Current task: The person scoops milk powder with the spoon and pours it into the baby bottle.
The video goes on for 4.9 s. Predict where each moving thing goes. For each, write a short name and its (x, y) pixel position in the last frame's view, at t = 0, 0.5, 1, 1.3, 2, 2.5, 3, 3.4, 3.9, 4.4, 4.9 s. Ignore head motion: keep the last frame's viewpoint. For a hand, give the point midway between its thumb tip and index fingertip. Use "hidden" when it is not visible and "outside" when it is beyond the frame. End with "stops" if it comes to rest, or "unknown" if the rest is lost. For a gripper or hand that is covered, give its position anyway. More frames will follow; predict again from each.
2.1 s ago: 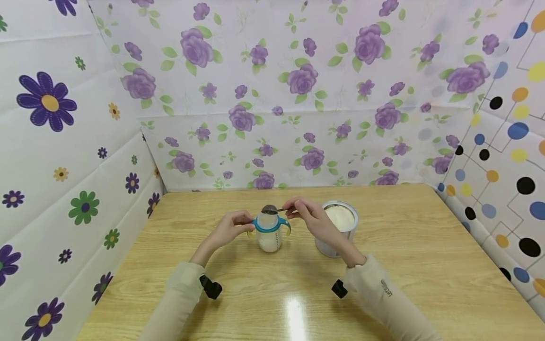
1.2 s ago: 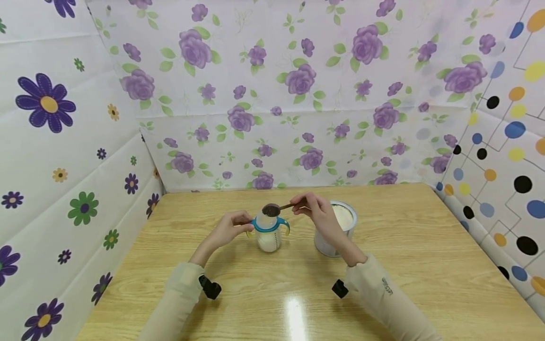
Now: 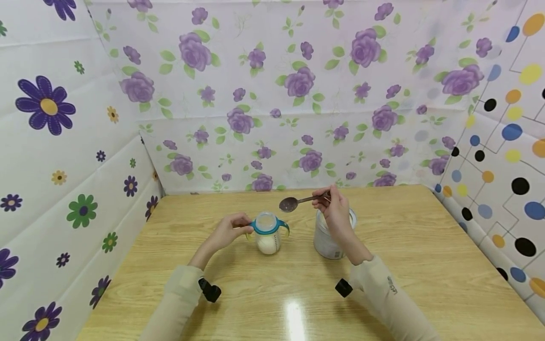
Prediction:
dark brown long-handled spoon: (303, 200) (305, 202) (309, 202) (312, 202) (322, 205) (330, 205) (337, 205) (342, 204) (347, 203) (350, 202) (351, 206)
right hand: (321, 188) (322, 188) (326, 189) (330, 188) (339, 189) (346, 189) (353, 189) (358, 189) (364, 188) (368, 187) (365, 191)

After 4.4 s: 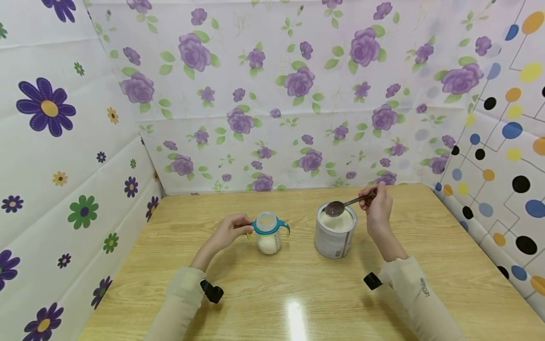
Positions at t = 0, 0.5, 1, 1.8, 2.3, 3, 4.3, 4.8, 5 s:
dark brown long-handled spoon: (350, 202) (352, 205) (345, 216) (338, 218) (340, 212) (345, 209) (337, 200) (328, 199) (325, 200)
right hand: (368, 186) (365, 190) (348, 201) (343, 201) (350, 193) (362, 191) (356, 186) (346, 186) (342, 187)

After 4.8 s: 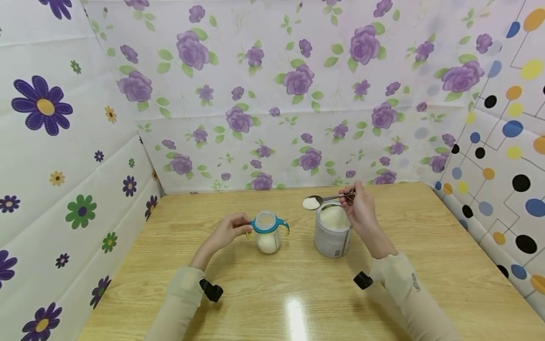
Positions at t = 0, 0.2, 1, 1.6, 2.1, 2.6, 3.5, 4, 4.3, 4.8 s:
dark brown long-handled spoon: (328, 198) (325, 199) (316, 198) (308, 200) (301, 202) (292, 206) (279, 212) (276, 214) (271, 217) (271, 223)
right hand: (345, 185) (342, 186) (334, 186) (325, 187) (318, 189) (303, 193) (287, 201) (279, 208) (274, 217) (270, 231)

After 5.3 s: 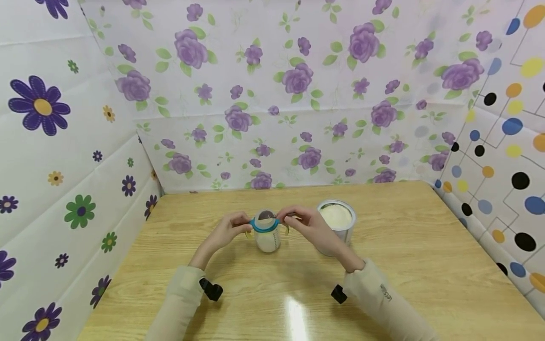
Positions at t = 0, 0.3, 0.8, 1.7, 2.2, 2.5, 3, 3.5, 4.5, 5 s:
dark brown long-handled spoon: (272, 217) (281, 212) (296, 209) (325, 200) (343, 196) (346, 197) (350, 201) (346, 208) (339, 216) (343, 210)
right hand: (279, 216) (289, 206) (309, 195) (341, 186) (359, 182) (358, 182) (357, 184) (346, 197) (344, 198) (357, 195)

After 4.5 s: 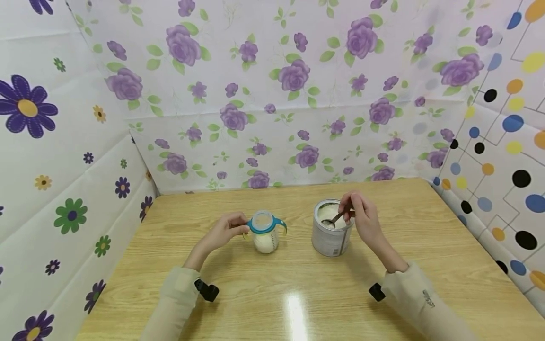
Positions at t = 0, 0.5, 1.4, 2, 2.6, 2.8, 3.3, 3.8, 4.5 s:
dark brown long-handled spoon: (337, 217) (341, 210) (348, 205) (348, 203) (348, 198) (346, 196) (341, 196) (337, 195) (328, 196)
right hand: (342, 198) (355, 195) (362, 197) (362, 196) (364, 191) (362, 190) (358, 188) (353, 187) (344, 186)

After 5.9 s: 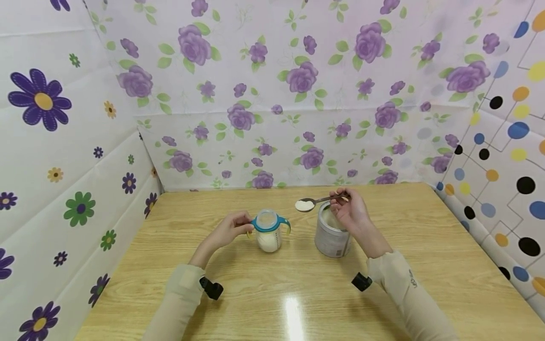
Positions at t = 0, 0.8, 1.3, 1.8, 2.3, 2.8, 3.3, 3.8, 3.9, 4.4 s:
dark brown long-handled spoon: (321, 200) (319, 200) (316, 201) (312, 202) (309, 203) (306, 203) (302, 203) (297, 202) (297, 202) (293, 205)
right hand: (336, 188) (332, 189) (330, 190) (327, 190) (323, 190) (321, 190) (318, 190) (312, 190) stops

